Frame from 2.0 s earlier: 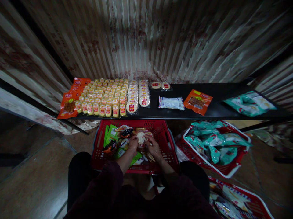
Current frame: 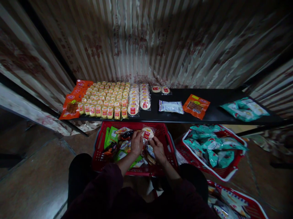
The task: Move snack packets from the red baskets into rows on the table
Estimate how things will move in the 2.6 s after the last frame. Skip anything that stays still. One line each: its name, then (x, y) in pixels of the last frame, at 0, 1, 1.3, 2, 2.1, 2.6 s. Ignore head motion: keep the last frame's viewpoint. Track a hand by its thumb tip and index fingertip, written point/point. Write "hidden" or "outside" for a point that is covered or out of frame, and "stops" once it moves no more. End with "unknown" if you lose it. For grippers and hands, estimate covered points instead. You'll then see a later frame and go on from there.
round white cake packet with red label: (147, 134) (147, 112) (146, 110) stops
left hand: (140, 138)/(145, 132) (144, 119)/(144, 111) (144, 119)/(144, 111) (144, 120)/(145, 112) (143, 120)/(145, 112) (144, 119)/(147, 112)
right hand: (149, 138)/(147, 135) (150, 114)/(149, 112) (150, 113)/(150, 112) (149, 112)/(151, 107) (149, 112)/(151, 106) (152, 108)/(154, 106)

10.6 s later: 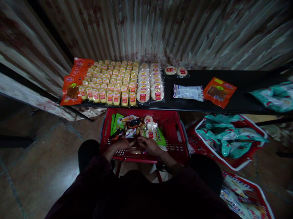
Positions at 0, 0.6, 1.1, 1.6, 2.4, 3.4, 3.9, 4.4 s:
round white cake packet with red label: hidden hidden hidden (146, 137) (146, 124) (146, 124) (149, 128) (149, 129)
left hand: (131, 146)/(130, 146) (134, 141)/(135, 140) (138, 134)/(139, 133) (148, 139)/(150, 135) (149, 130)/(146, 122) (146, 127)/(145, 125) (147, 130)/(146, 128) unknown
right hand: (141, 145)/(137, 141) (134, 145)/(131, 140) (138, 141)/(135, 133) (151, 143)/(147, 135) (150, 128)/(149, 124) (153, 124)/(154, 123) (153, 123)/(153, 122) (151, 125)/(152, 125)

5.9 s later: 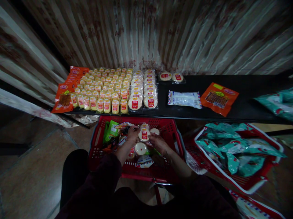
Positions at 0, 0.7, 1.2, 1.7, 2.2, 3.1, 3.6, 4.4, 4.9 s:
round white cake packet with red label: (144, 135) (143, 134) (140, 133) (141, 135) (143, 134) (146, 134) (147, 133) (153, 108) (153, 105)
left hand: (140, 130)/(138, 128) (142, 129)/(143, 129) (136, 129)/(139, 129) (137, 130)/(140, 131) (144, 132)/(142, 133) (142, 137)/(142, 131) (142, 135)/(142, 131) (146, 114)/(147, 106) (146, 114)/(147, 103)
right hand: (147, 137)/(148, 135) (148, 133)/(144, 131) (146, 136)/(145, 132) (145, 136)/(145, 132) (143, 138)/(142, 131) (148, 134)/(147, 134) (150, 136)/(149, 133) (157, 111)/(157, 105) (158, 107)/(158, 102)

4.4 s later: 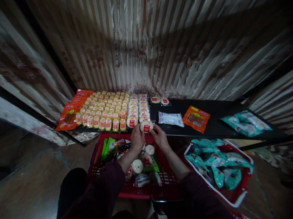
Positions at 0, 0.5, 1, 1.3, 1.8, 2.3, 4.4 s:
right hand: (150, 129)/(150, 124) (151, 126)/(151, 122) (150, 126)/(151, 122) (149, 126)/(150, 121) (149, 126)/(151, 121) (149, 127)/(152, 122) (139, 163)/(136, 157)

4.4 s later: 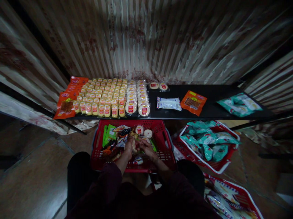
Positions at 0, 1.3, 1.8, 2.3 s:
round white cake packet with red label: (134, 145) (139, 145) (140, 143) (136, 144)

